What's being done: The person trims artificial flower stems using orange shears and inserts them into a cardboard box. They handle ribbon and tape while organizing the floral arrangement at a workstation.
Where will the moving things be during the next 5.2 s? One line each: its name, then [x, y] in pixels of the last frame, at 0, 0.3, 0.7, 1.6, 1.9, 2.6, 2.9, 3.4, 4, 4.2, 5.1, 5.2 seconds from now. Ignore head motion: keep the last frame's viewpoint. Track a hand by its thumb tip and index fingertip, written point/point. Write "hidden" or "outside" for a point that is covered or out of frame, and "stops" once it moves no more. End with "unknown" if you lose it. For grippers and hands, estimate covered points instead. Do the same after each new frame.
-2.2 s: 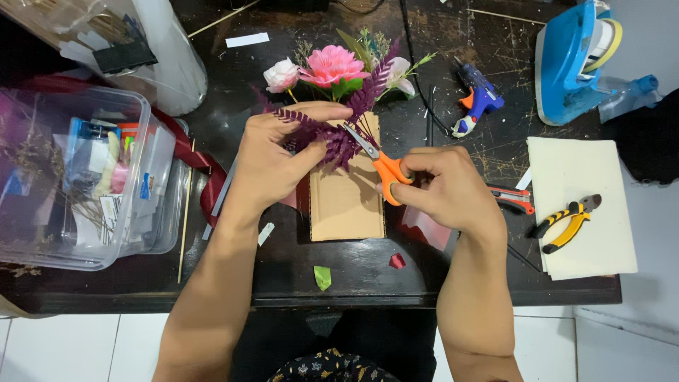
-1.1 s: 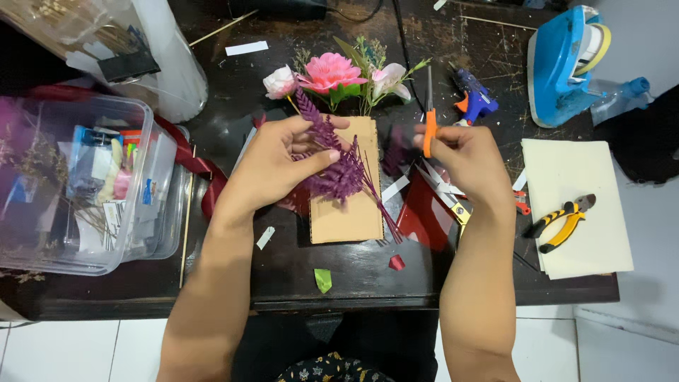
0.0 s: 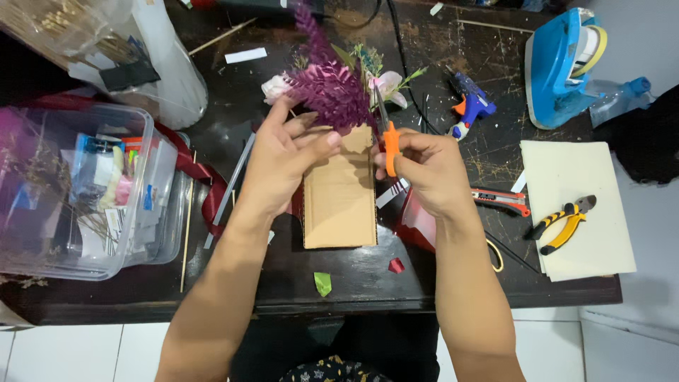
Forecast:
orange-handled scissors: [388, 138] [381, 144] [381, 181] [362, 172] [361, 172] [360, 173] [358, 173] [369, 184] [387, 146] [364, 154] [494, 129] [504, 166]
bunch of purple artificial foliage: [330, 93] [322, 97] [289, 91] [297, 97] [296, 98] [296, 101] [294, 101] [291, 95] [327, 103] [328, 98] [269, 130] [269, 130]
left hand: [342, 135]/[311, 86] [338, 129]/[309, 95] [311, 115]/[287, 93] [321, 121]/[305, 103] [320, 123]/[306, 107] [320, 123]/[305, 108] [319, 124]/[303, 109] [312, 120]/[298, 105] [331, 172]/[326, 120] [349, 172]/[346, 120] [340, 152]/[345, 147] [341, 153]/[348, 153]
right hand: [374, 166]/[376, 162] [363, 165]/[368, 164] [376, 206]/[379, 210] [359, 197]/[370, 212] [359, 199]/[369, 210] [361, 199]/[368, 208] [363, 197]/[372, 206] [380, 209]/[384, 219] [366, 165]/[365, 154] [358, 179]/[359, 172] [492, 158]/[500, 155] [509, 186]/[516, 180]

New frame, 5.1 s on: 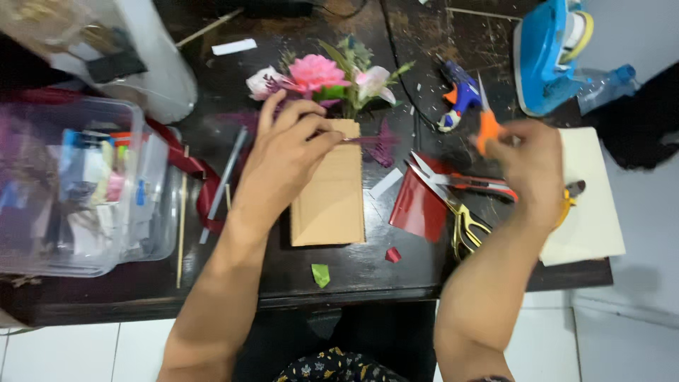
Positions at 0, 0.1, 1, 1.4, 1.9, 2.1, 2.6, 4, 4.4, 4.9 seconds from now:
orange-handled scissors: [487, 120] [497, 157] [477, 162] stops
bunch of purple artificial foliage: [265, 122] [266, 121] [453, 106] [500, 150] stops
small purple sprig: [383, 146] [383, 146] [383, 146] [383, 146] [383, 146] [379, 126] hidden hidden [383, 139] [383, 139]
small purple sprig: hidden hidden hidden hidden hidden hidden [329, 122] [324, 123] [312, 114] [277, 96]
left hand: [336, 144]/[340, 139] [337, 145]/[344, 144] [379, 175]/[391, 163] [371, 178]/[373, 159] [363, 167]/[359, 149] [356, 144]/[357, 121] [330, 122]/[325, 114] [344, 126]/[329, 105] [330, 118]/[318, 100] [298, 99]/[287, 80]
right hand: [485, 149]/[493, 146] [503, 177]/[509, 171] [454, 179]/[451, 174] [445, 172]/[452, 165] [400, 160]/[400, 154] [380, 130]/[382, 123] [348, 136]/[350, 127] [345, 138]/[348, 135] [384, 127]/[387, 121] [376, 111]/[375, 112]

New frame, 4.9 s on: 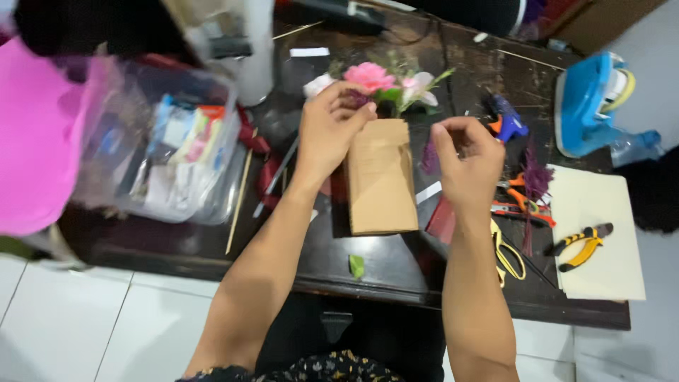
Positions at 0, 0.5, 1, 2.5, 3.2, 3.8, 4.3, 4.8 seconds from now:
small purple sprig: [355, 100] [223, 245] [266, 223] [399, 131] [376, 110] [379, 119] [380, 126] [366, 112]
short wooden skewer: [287, 193] [287, 193] [320, 251] [444, 126] [420, 138] [424, 139] [424, 144] [420, 135]
left hand: [374, 105]/[367, 88] [241, 250]/[236, 232] [282, 230]/[278, 210] [411, 130]/[414, 122] [394, 114]/[385, 104] [398, 125]/[390, 109] [398, 137]/[390, 115] [384, 120]/[378, 104]
right hand: [439, 126]/[437, 127] [279, 225]/[291, 223] [334, 271]/[345, 270] [451, 147]/[444, 158] [437, 150]/[432, 148] [442, 150]/[437, 148] [443, 152]/[441, 150] [655, 140]/[653, 139]

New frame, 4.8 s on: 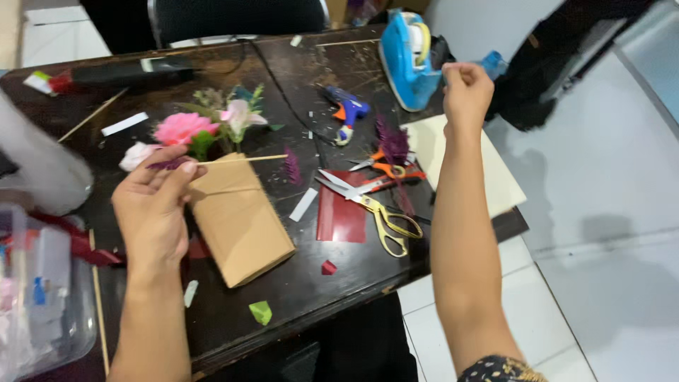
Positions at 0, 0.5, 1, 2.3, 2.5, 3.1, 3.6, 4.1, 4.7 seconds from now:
small purple sprig: [170, 164] [181, 171] [157, 175] [171, 178] [171, 180] [164, 174] [182, 182] [212, 178] [197, 156]
short wooden skewer: [242, 159] [250, 171] [234, 159] [219, 145] [217, 161] [194, 168] [213, 179] hidden hidden
left hand: [193, 163]/[181, 150] [207, 172]/[194, 157] [188, 171]/[167, 154] [188, 175]/[158, 159] [187, 175]/[157, 158] [186, 170]/[158, 150] [209, 181]/[178, 153] [218, 186]/[194, 144] [215, 174]/[180, 142]
right hand: [448, 67]/[446, 67] [424, 66]/[425, 67] [420, 76]/[420, 74] [185, 169]/[186, 182] [180, 169]/[181, 189] [188, 174]/[181, 173] [207, 180]/[198, 179] [229, 185]/[230, 184] [224, 173]/[221, 173]

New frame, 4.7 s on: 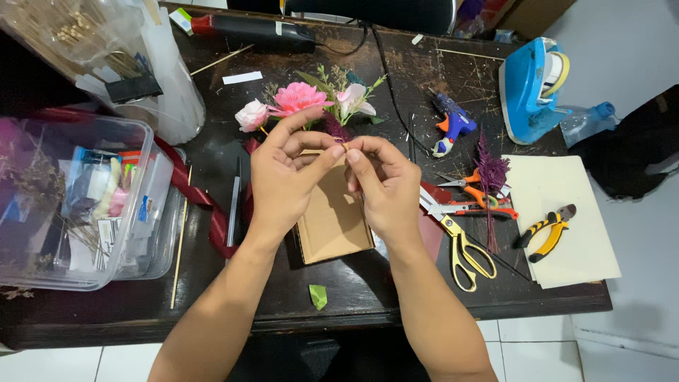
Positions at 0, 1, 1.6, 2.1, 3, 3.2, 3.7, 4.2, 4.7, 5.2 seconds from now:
small purple sprig: [334, 128] [327, 121] [323, 122] [322, 122] [317, 129] [313, 131] [365, 79] [404, 81] [473, 86] [399, 78]
short wooden skewer: hidden [341, 149] [339, 150] [340, 154] [332, 163] [330, 168] [365, 129] [383, 131] [417, 145] [388, 124]
cardboard box with artificial flowers: [332, 206] [332, 206] [332, 206] [332, 206] [332, 206] [332, 206] [332, 206] [331, 175] [335, 162] [334, 168]
left hand: [344, 151]/[322, 111] [334, 143]/[296, 86] [338, 149]/[300, 83] [337, 150]/[291, 81] [331, 149]/[288, 77] [333, 157]/[290, 76] [308, 130]/[289, 115] [332, 156]/[299, 151] [295, 117]/[331, 120] [327, 148]/[322, 128]
right hand: [352, 152]/[348, 151] [346, 154]/[342, 157] [346, 155]/[341, 158] [339, 162]/[337, 160] [337, 163]/[326, 165] [333, 171]/[320, 181] [364, 140]/[357, 142] [378, 131]/[369, 132] [419, 145]/[405, 147] [380, 141]/[379, 137]

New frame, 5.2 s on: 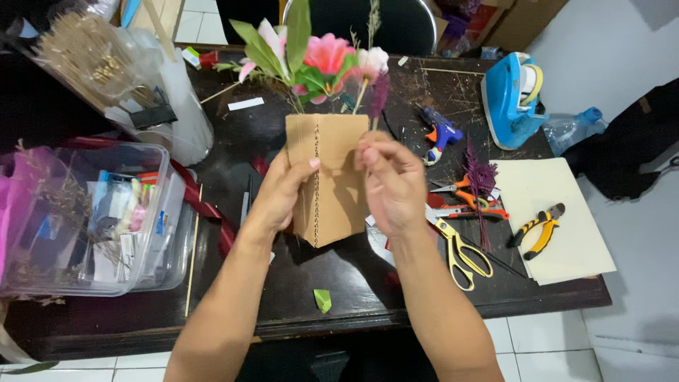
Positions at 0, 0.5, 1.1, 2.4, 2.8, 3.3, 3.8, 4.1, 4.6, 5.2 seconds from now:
small purple sprig: [379, 95] outside [322, 12] [335, 38] [329, 47] [307, 40] hidden hidden hidden hidden
short wooden skewer: [372, 135] [338, 58] [327, 81] [335, 83] [331, 87] [315, 89] hidden hidden hidden hidden
cardboard box with artificial flowers: [329, 178] [328, 184] [329, 186] [331, 193] [330, 194] [325, 183] [343, 155] [339, 159] stops
left hand: [322, 161]/[317, 143] [314, 167]/[313, 145] [317, 170]/[314, 148] [331, 173]/[305, 138] [333, 171]/[303, 137] [329, 159]/[294, 132] [325, 168]/[325, 118] [343, 168]/[344, 145] [265, 157]/[268, 152] [282, 236]/[288, 229]
right hand: [367, 151]/[366, 146] [325, 58]/[327, 68] [319, 85]/[321, 95] [333, 96]/[335, 106] [328, 104]/[334, 117] [329, 114]/[338, 102] [325, 184]/[371, 119] [352, 144]/[359, 131] [378, 136]/[378, 134] [402, 133]/[396, 145]

